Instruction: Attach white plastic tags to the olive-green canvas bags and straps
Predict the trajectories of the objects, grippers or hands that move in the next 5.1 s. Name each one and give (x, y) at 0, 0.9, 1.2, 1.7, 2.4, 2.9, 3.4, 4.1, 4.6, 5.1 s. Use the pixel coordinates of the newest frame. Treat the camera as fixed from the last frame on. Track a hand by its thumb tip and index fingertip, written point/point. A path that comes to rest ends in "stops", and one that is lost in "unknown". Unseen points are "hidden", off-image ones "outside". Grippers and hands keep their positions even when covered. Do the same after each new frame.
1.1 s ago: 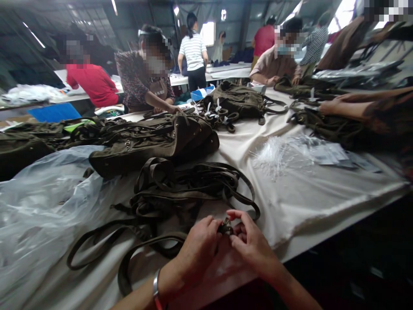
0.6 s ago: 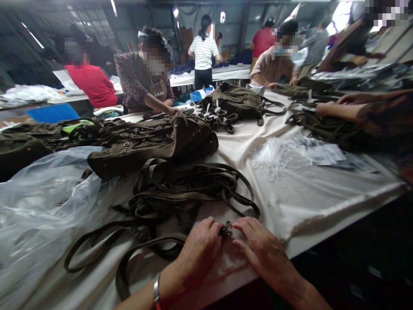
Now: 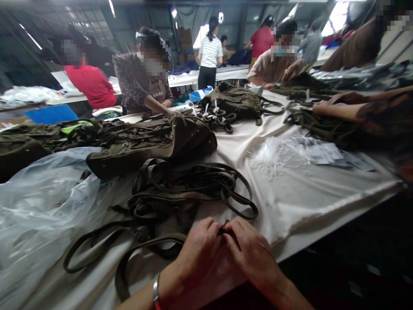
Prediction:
olive-green strap with metal clasps: (171, 239) (171, 237) (173, 236) (190, 242) (171, 262) (176, 272) (175, 273) (181, 284) outside (212, 254)
left hand: (219, 237)/(223, 235) (222, 228)/(225, 235) (223, 227)/(224, 233) (180, 255)/(187, 232) (83, 303)/(110, 274) (98, 301)/(117, 299) (104, 298)/(126, 282) (173, 293)/(173, 287) outside (209, 306)/(198, 286)
right hand: (229, 234)/(225, 235) (240, 231)/(230, 234) (236, 229)/(228, 228) (235, 239)/(226, 233) (234, 240)/(226, 240) stops

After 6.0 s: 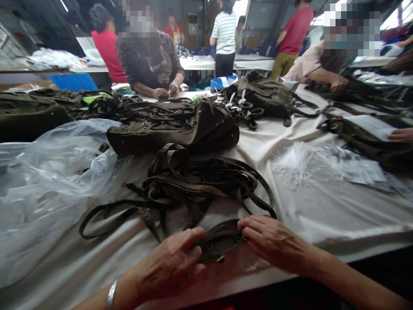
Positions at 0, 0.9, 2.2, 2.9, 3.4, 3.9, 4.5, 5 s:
olive-green strap with metal clasps: (219, 238) (221, 237) (218, 244) (179, 256) (149, 257) (81, 241) outside outside
clear plastic bag: (52, 189) (52, 189) (52, 189) (52, 189) (52, 189) (52, 189) (52, 189) (10, 201)
left hand: (201, 263)/(198, 259) (199, 246)/(196, 250) (204, 252)/(218, 241) (189, 249)/(194, 261) (138, 266)/(148, 277) (30, 276)/(76, 273) outside outside
right hand: (249, 236)/(244, 240) (252, 244)/(248, 246) (228, 247)/(221, 240) (195, 237)/(196, 234) (148, 247)/(157, 238) (78, 215)/(99, 212) (27, 231)/(14, 238) (10, 227)/(28, 221)

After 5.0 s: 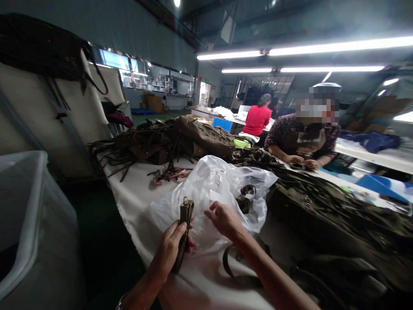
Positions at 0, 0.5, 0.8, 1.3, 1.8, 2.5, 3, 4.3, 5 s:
olive-green strap with metal clasps: (183, 231) (183, 235) (183, 236) (183, 237) (184, 237) (182, 235) (209, 248) (251, 293) (245, 289)
white plastic tag: hidden hidden hidden hidden (213, 213) (227, 218) (232, 227) (273, 269) (268, 288)
left hand: (188, 222)/(192, 222) (188, 227)/(192, 233) (188, 227)/(191, 235) (188, 228)/(191, 234) (188, 229)/(192, 236) (187, 222)/(195, 220) (216, 235)/(220, 246) (259, 284)/(267, 296) (249, 271)/(260, 277)
right hand: (208, 214)/(210, 215) (222, 202)/(223, 203) (213, 206)/(209, 207) (214, 210)/(211, 210) (213, 206)/(213, 208) (242, 203)/(238, 207) (245, 216)/(245, 218) (275, 268)/(262, 277) (278, 299)/(262, 307)

